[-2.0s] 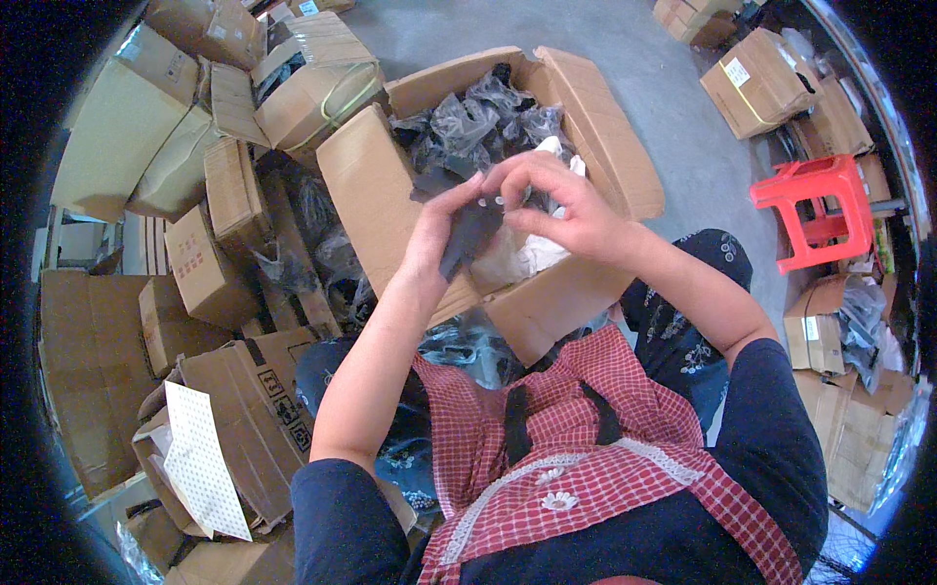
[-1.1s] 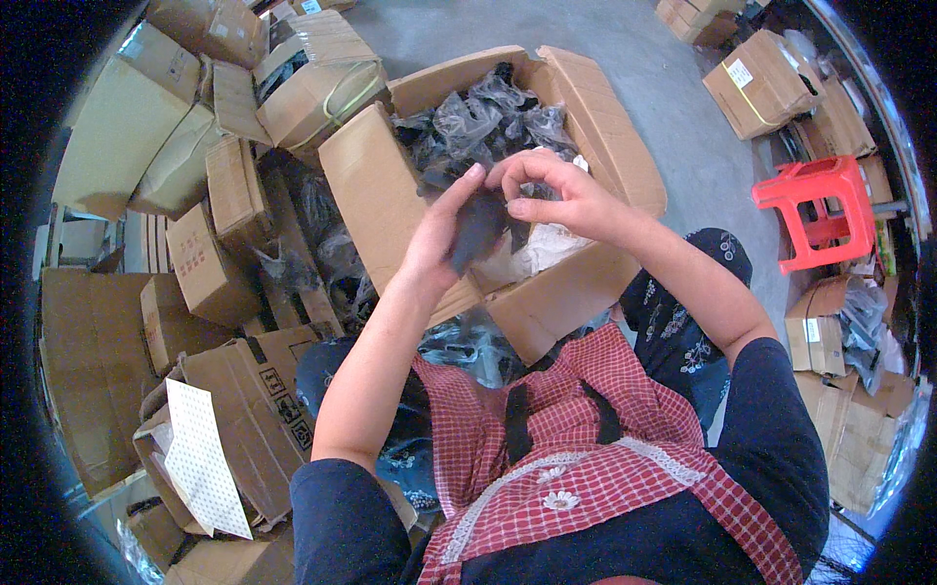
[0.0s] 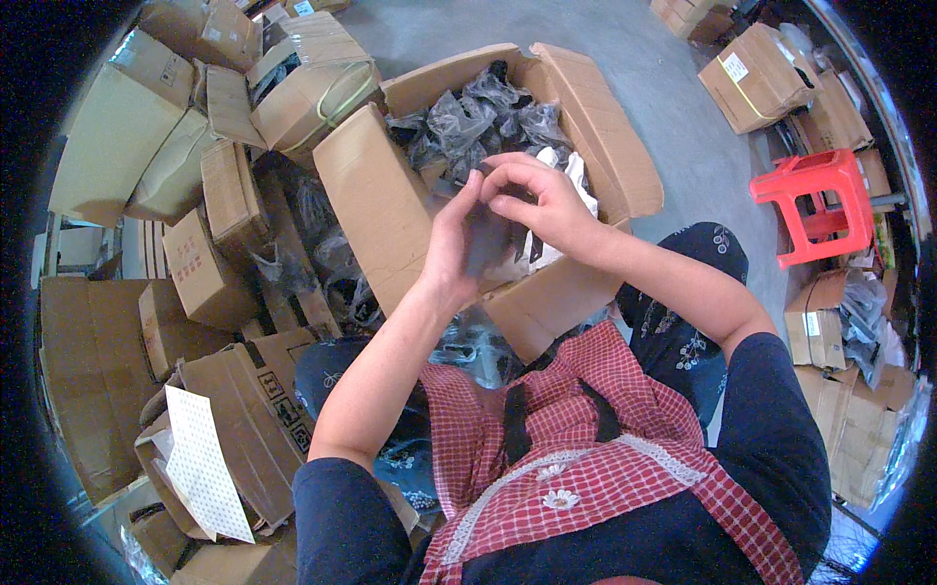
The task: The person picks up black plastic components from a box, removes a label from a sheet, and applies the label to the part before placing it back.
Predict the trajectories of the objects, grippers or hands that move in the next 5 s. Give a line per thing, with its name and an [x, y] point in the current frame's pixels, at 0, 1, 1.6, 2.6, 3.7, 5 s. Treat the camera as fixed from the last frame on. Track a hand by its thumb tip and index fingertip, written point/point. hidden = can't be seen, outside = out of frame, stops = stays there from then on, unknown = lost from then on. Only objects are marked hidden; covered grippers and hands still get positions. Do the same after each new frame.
stack of black plastic L-shaped parts: [488, 237] [468, 222] [466, 219] [495, 240] [485, 222] [476, 241]
left hand: [475, 173]/[507, 185] [441, 176]/[478, 184] [435, 170]/[475, 180] [467, 174]/[505, 193] [458, 165]/[504, 181] [475, 207]/[489, 208]
right hand: [497, 205]/[494, 194] [516, 195]/[505, 179] [513, 185]/[512, 173] [502, 216]/[491, 209] [517, 204]/[501, 182] [518, 217]/[491, 193]

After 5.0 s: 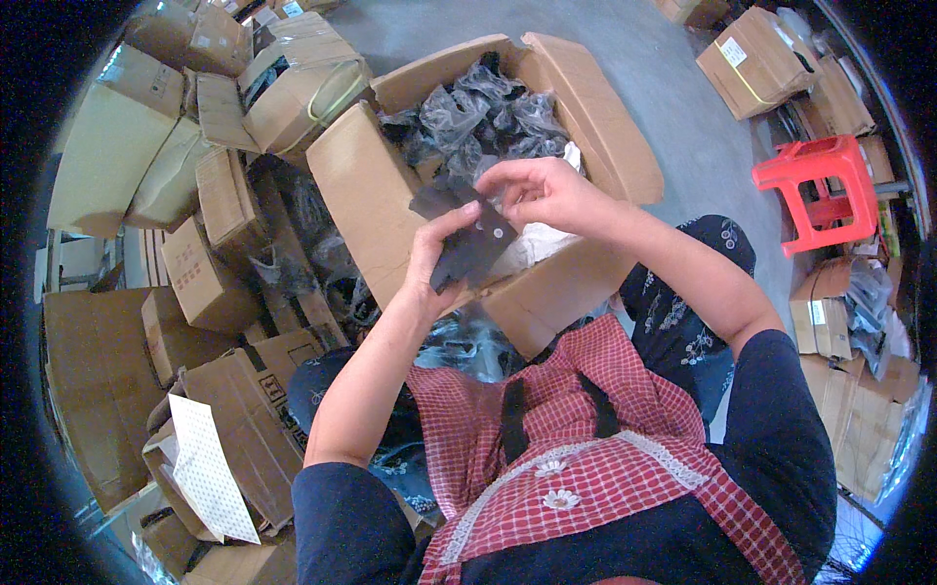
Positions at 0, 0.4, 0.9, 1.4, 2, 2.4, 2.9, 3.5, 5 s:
stack of black plastic L-shaped parts: [468, 238] [461, 229] [502, 295] [533, 371] [532, 303] [545, 283] [515, 261] [505, 276] [520, 428]
yellow-backed label sheet: hidden [502, 261] [451, 247] stops
left hand: [466, 203]/[481, 203] [455, 190]/[480, 193] [523, 295]/[541, 283] [525, 347]/[543, 350] [494, 250]/[541, 283] [498, 354]/[492, 355] [478, 352]/[461, 350] [462, 342]/[456, 335] [479, 396]/[486, 383]
right hand: [510, 213]/[481, 188] [530, 175]/[502, 159] [532, 306]/[478, 263] [570, 391]/[531, 342] [558, 320]/[543, 310] [568, 288]/[539, 288] [530, 259]/[518, 259] [519, 283]/[517, 284] [533, 430]/[530, 425]

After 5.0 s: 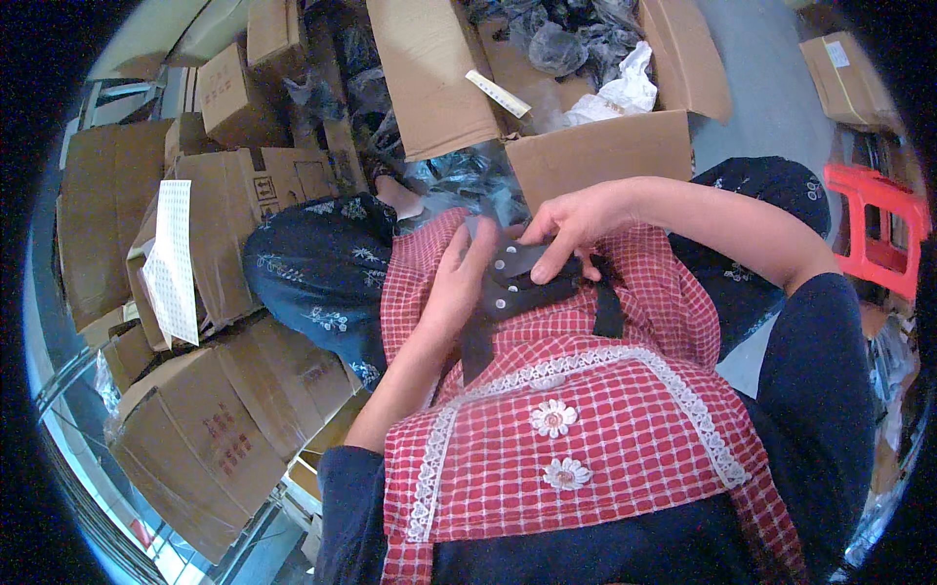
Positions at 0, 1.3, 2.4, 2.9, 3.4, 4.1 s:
stack of black plastic L-shaped parts: [523, 278] [586, 97] [635, 26] outside outside outside
clear plastic bag: [545, 105] hidden hidden [504, 59] [458, 138] [434, 122]
left hand: [487, 222]/[499, 221] [591, 53]/[593, 66] [545, 137]/[545, 126] [492, 70]/[501, 71] [413, 83]/[408, 62] [417, 127]/[414, 130]
right hand: [538, 279]/[535, 281] [598, 110]/[599, 95] [641, 22]/[635, 11] outside outside outside

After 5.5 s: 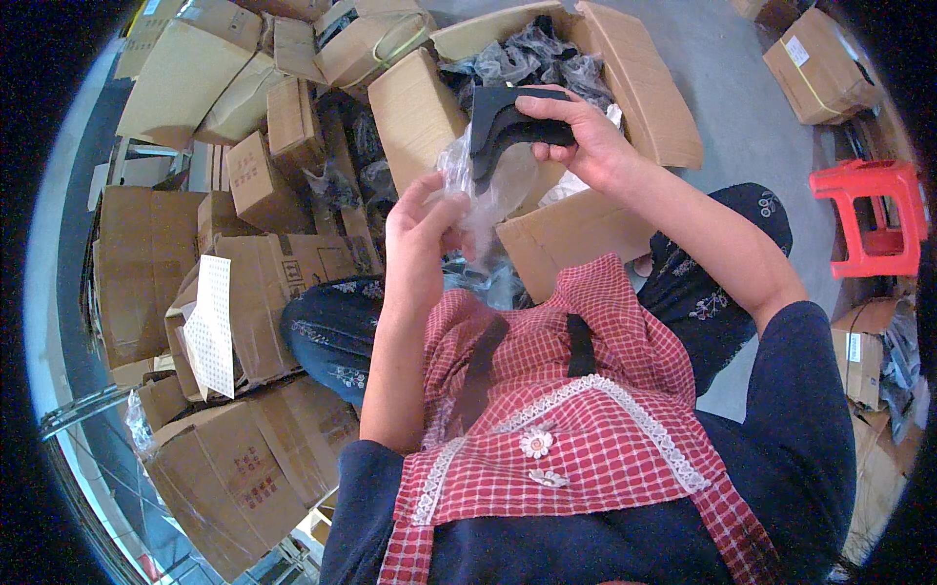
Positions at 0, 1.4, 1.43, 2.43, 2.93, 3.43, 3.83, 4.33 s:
stack of black plastic L-shaped parts: [509, 123] [532, 256] [540, 265] hidden hidden hidden hidden hidden
clear plastic bag: [488, 183] [501, 279] [502, 283] [584, 251] [584, 251] hidden hidden hidden
large open cardboard box: [539, 139] [539, 139] [539, 139] [497, 140] [496, 141] [501, 142] [510, 141] [489, 144]
left hand: [461, 197]/[460, 181] [490, 236]/[494, 228] [497, 234]/[501, 227] [472, 187]/[488, 191] [490, 196]/[504, 200] [502, 195]/[515, 200] [516, 215]/[507, 214] [489, 248]/[503, 236]
right hand: [523, 100]/[521, 98] [525, 258]/[516, 256] [524, 261]/[514, 257] [623, 284]/[624, 280] [628, 231]/[629, 226] [571, 262]/[568, 257] [607, 281]/[604, 274] [580, 167]/[579, 164]

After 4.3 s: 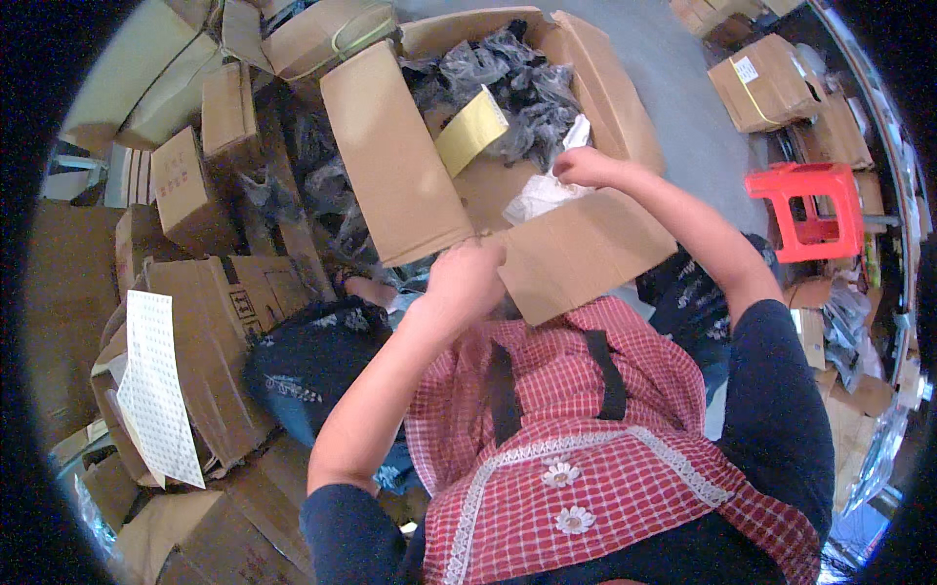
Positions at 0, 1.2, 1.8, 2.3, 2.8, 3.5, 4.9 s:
yellow-backed label sheet: [470, 132] [485, 232] [501, 235] [514, 271] [482, 211] [500, 240] [466, 231]
crumpled clear plastic bag: [514, 140] [514, 140] [514, 140] [514, 140] [514, 140] [514, 140] [533, 156]
left hand: [484, 276]/[496, 260] [471, 174]/[470, 165] [457, 195]/[461, 191] [454, 180]/[468, 175] [457, 188]/[453, 191] [463, 191]/[465, 193] [447, 219]/[440, 219]
right hand: [560, 181]/[556, 178] [523, 188]/[503, 178] [508, 183]/[485, 185] [533, 188]/[506, 177] [512, 197]/[494, 168] [507, 192]/[504, 185] [552, 152]/[557, 134]

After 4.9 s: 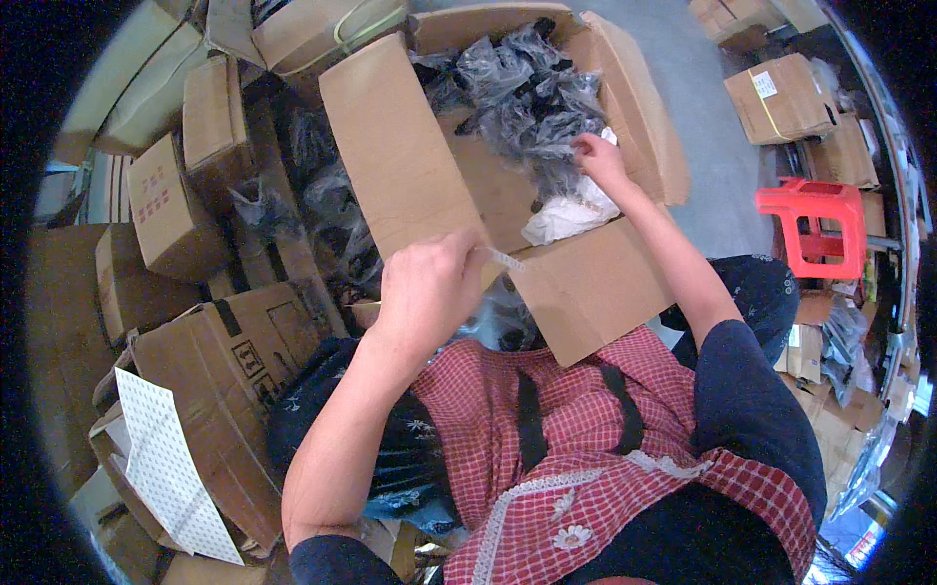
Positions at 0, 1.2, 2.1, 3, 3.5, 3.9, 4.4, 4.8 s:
yellow-backed label sheet: [495, 263] [502, 273] [530, 286] [482, 292] [510, 299] [526, 316] [543, 314] [554, 320]
crumpled clear plastic bag: [552, 165] [491, 154] stops
large black plastic L-shaped part: hidden [553, 167] [521, 195] [465, 193] [481, 185] [501, 186] [493, 173] [522, 200]
thin black plastic bracket with holes: hidden [530, 193] hidden [526, 206] [551, 203] [583, 240] [542, 197] [561, 193]
left hand: [477, 253]/[469, 252] [494, 266]/[482, 264] [485, 246]/[487, 231] [416, 219]/[435, 218] [474, 228]/[483, 222] [503, 237]/[508, 230] [509, 224]/[520, 217] [547, 284]/[544, 271]
right hand: [571, 161]/[576, 142] [565, 162]/[561, 138] [566, 180]/[536, 166] [533, 192]/[533, 185] [588, 160]/[562, 151] [600, 197]/[580, 181] [528, 180]/[533, 191] [498, 214]/[500, 190]

